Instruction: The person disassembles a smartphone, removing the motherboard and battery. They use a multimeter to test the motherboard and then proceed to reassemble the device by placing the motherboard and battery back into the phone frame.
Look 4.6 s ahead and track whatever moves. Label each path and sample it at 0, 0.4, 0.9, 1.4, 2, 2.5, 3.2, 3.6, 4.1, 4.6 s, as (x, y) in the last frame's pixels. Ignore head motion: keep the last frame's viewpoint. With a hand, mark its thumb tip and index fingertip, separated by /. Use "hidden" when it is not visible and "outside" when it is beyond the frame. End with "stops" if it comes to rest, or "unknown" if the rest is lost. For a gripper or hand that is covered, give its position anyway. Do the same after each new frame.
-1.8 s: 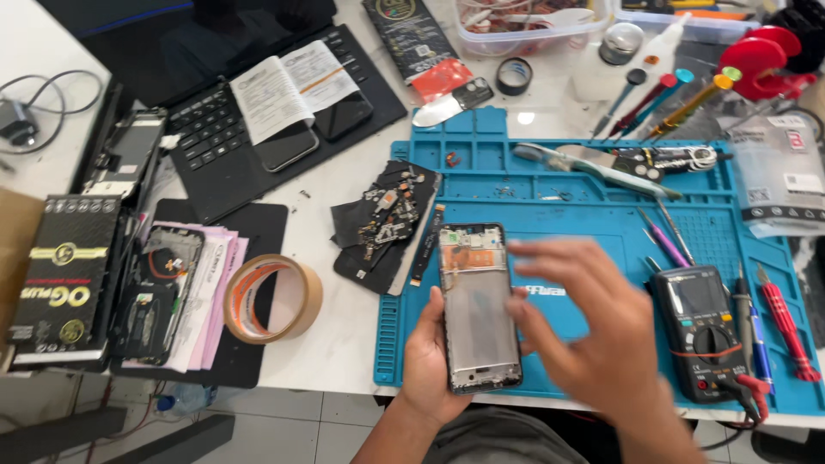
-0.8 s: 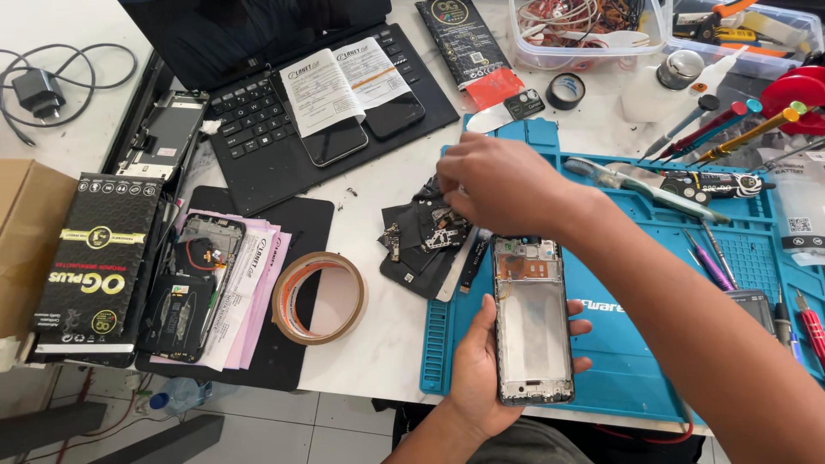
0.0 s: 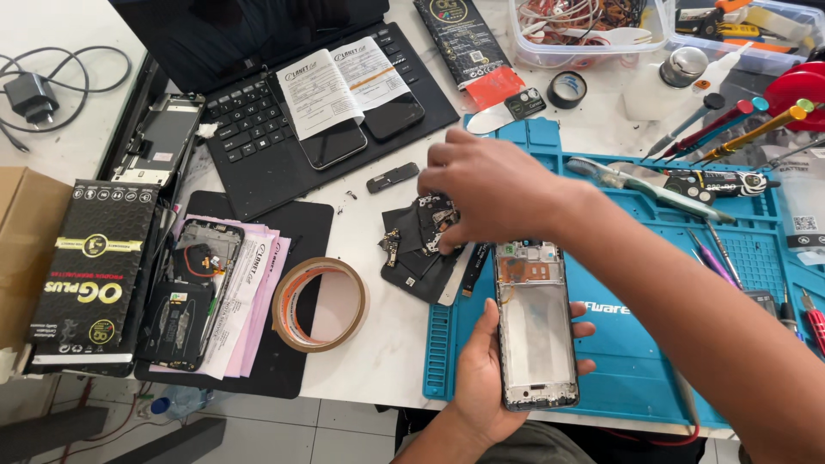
phone frame with orange patch: (535, 325) (535, 328) (534, 323) (528, 313) (527, 310) (529, 311) (639, 369) (704, 394) (736, 402) (663, 415)
black digital multimeter: (761, 303) (761, 303) (761, 303) (775, 321) (790, 341) outside outside outside outside outside
red and grey test probe: (686, 397) (686, 397) (686, 397) (686, 397) (686, 397) (686, 397) (686, 397) (686, 397) (739, 361) (790, 326)
black motherboard cover with foil flap: (423, 224) (423, 233) (558, 186) (605, 231) stops
left hand: (490, 298)/(562, 286) (488, 296)/(560, 285) (486, 302)/(558, 285) (487, 301)/(537, 275) (495, 302)/(528, 269) (502, 304)/(534, 271) (621, 343)/(650, 330) (664, 349)/(722, 354) (693, 352)/(771, 381) (632, 381)/(671, 365)
right hand: (446, 254)/(426, 196) (444, 253)/(437, 201) (572, 189)/(580, 160) (695, 301)/(716, 303) (699, 378)/(757, 307) (801, 381)/outside (810, 407)/outside (822, 404)/outside (818, 400)/outside (795, 393)/outside

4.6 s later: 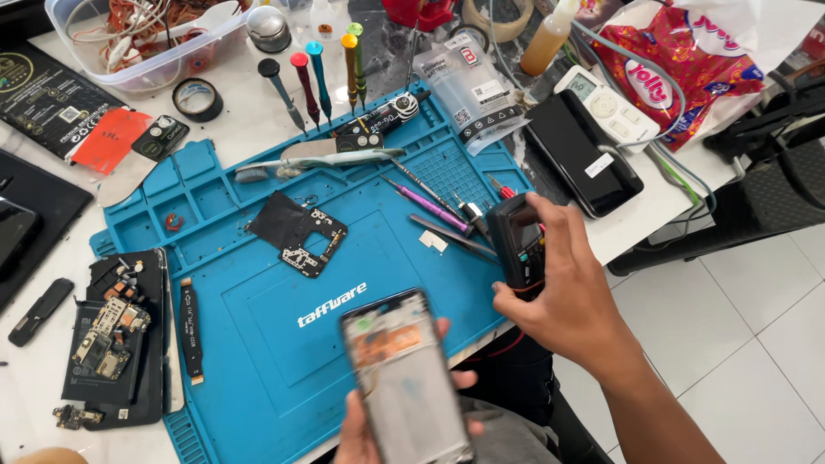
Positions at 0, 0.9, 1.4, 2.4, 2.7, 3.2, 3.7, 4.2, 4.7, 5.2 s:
phone frame with orange patch: (406, 384) (282, 395) (288, 391) (291, 389) (292, 383) (284, 377) (287, 378) (270, 374) (266, 380) (252, 433)
black digital multimeter: (518, 245) (510, 236) (525, 249) (621, 254) (753, 197) (683, 138) (678, 150) hidden hidden hidden
red and grey test probe: (458, 240) (464, 245) (502, 244) (587, 243) (691, 165) hidden hidden hidden hidden hidden
black motherboard cover with foil flap: (298, 233) (298, 233) (298, 233) (298, 233) (298, 233) (298, 233) (298, 233) (298, 233) (298, 233) (276, 257)
left hand: (352, 382)/(412, 322) (227, 428)/(289, 335) (232, 420)/(295, 338) (236, 423)/(298, 336) (238, 420)/(294, 333) (269, 358)/(332, 344) (241, 411)/(323, 339) (204, 395)/(278, 319) (202, 404)/(271, 328) (185, 460)/(245, 375)
right hand: (501, 286)/(527, 197) (523, 277)/(493, 185) (527, 291)/(513, 192) (581, 277)/(627, 179) (695, 210)/(789, 122) (636, 162)/(723, 74) (699, 148)/(706, 132) (399, 365)/(392, 343) outside/(284, 426) (242, 278)/(230, 260)

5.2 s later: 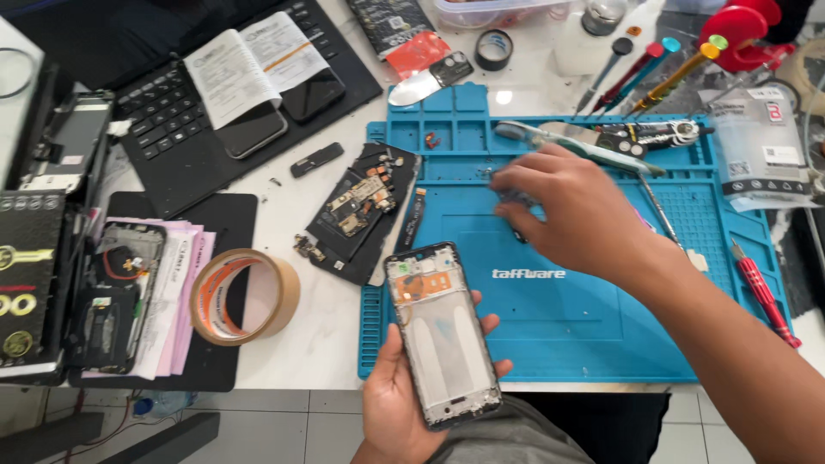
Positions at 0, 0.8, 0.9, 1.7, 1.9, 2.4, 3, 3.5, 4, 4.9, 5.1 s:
phone frame with orange patch: (442, 335) (440, 343) (442, 345) (429, 360) (404, 355) (392, 350) (404, 354) (408, 351) (425, 372) (422, 355) (422, 356)
black motherboard cover with foil flap: (518, 206) (516, 190) (516, 190) (516, 190) (516, 190) (516, 190) (516, 190) (530, 190) (485, 178) (440, 202) (440, 202)
phone motherboard: (360, 204) (356, 206) (361, 202) (532, 298) stops
black phone battery: (346, 222) (346, 222) (346, 222) (346, 222) (346, 222) (346, 222) (346, 222) (346, 222) (346, 222) (346, 222) (334, 237)
left hand: (391, 324)/(450, 287) (372, 328)/(454, 294) (373, 331)/(452, 296) (361, 358)/(448, 317) (330, 370)/(409, 312) (328, 363)/(404, 307) (343, 367)/(435, 324) (387, 324)/(442, 320) (386, 369)/(446, 346) (374, 379)/(441, 324) (374, 382)/(442, 325)
right hand: (500, 208)/(494, 189) (385, 219)/(376, 178) (379, 220)/(380, 178) (531, 284)/(518, 273) (508, 251)/(501, 242) (421, 137)/(409, 142) (454, 116)/(436, 114) (534, 238)/(553, 170) (466, 192)/(462, 173) (374, 237)/(294, 198) (378, 241)/(291, 202)

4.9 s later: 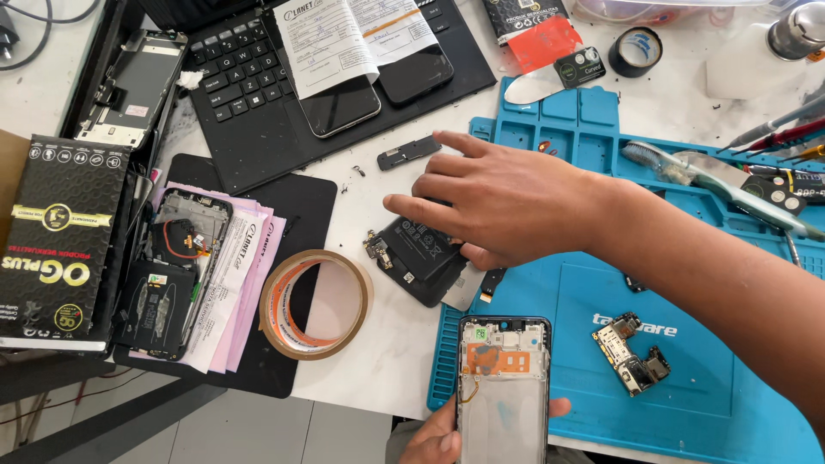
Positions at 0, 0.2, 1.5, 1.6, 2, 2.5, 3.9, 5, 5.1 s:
phone frame with orange patch: (503, 397) (502, 399) (497, 398) (494, 398) (498, 398) (503, 399) (501, 403) (463, 377) (471, 369)
black phone battery: (419, 247) (418, 248) (567, 279) stops
copper-backed camera module: (486, 186) (486, 186) (486, 186) (486, 186) (487, 200) (581, 255) (562, 243) hidden hidden
black phone back cover: (432, 271) (432, 271) (432, 271) (432, 271) (432, 271) (432, 271) (727, 202) (504, 235) (504, 235)
left hand: (454, 421)/(520, 361) (453, 423)/(521, 362) (464, 418)/(546, 399) (492, 385)/(554, 403) (455, 425)/(510, 360) (481, 373)/(554, 397) (455, 425)/(521, 366) (426, 339)/(497, 338) (437, 339)/(502, 332)
right hand: (467, 257)/(392, 204) (468, 261)/(387, 207) (577, 311)/(549, 240) (530, 246)/(526, 211) (488, 204)/(489, 186) (579, 267)/(579, 259) (788, 261)/(794, 91) outside (819, 332)/outside

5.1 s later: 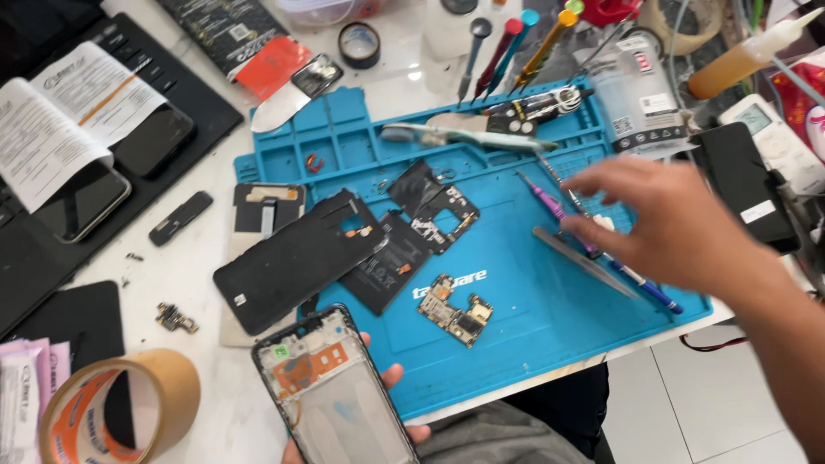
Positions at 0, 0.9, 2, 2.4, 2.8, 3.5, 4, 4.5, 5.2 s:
phone frame with orange patch: (333, 392) (349, 360) (333, 366) (382, 354) (365, 359) (353, 369) (343, 388) (350, 378) (258, 457)
black motherboard cover with foil flap: (433, 206) (512, 191) (503, 265) stops
left hand: (287, 381)/(353, 342) (310, 338)/(379, 309) (308, 411)/(315, 308) (360, 377)/(373, 301) (312, 369)/(363, 308) (270, 389)/(394, 350) (288, 417)/(353, 324) (310, 362)/(387, 358) outside/(247, 378)
right hand: (567, 231)/(562, 194) (526, 175)/(526, 179) (565, 383)/(562, 366) (562, 387)/(553, 367) (556, 391)/(547, 366) (536, 402)/(537, 381) (539, 390)/(545, 367) (539, 392)/(541, 374) (373, 226)/(373, 190)

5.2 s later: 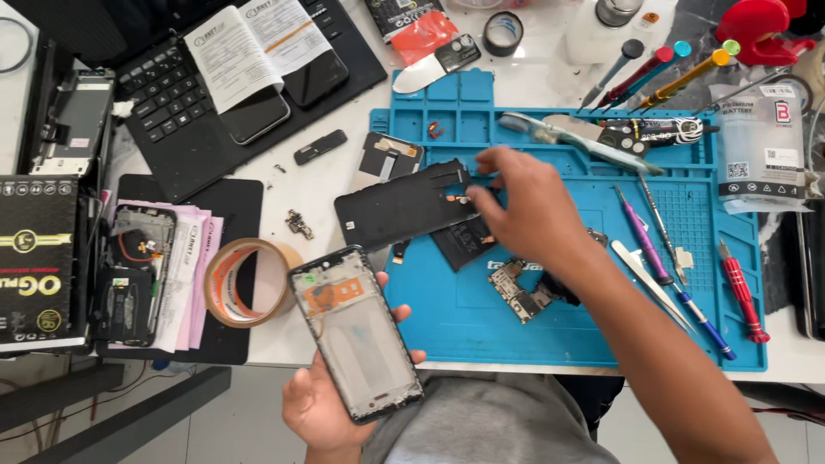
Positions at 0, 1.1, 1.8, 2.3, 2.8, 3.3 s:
phone frame with orange patch: (356, 334) (351, 337) (322, 339) (323, 339) (347, 356) (369, 371)
black phone back cover: (406, 205) (485, 125) (478, 126) stops
silver-backed display panel: (387, 165) (387, 165) (387, 165) (372, 204) (375, 203) (365, 226)
left hand: (301, 367)/(353, 278) (306, 374)/(358, 294) (256, 378)/(317, 285) (257, 373)/(325, 288) (285, 389)/(359, 313) (307, 399)/(387, 328)
right hand: (472, 192)/(480, 162) (558, 117)/(579, 116) (428, 170)/(432, 159) (385, 186)/(395, 140) (395, 197)/(404, 143) (414, 186)/(337, 187)

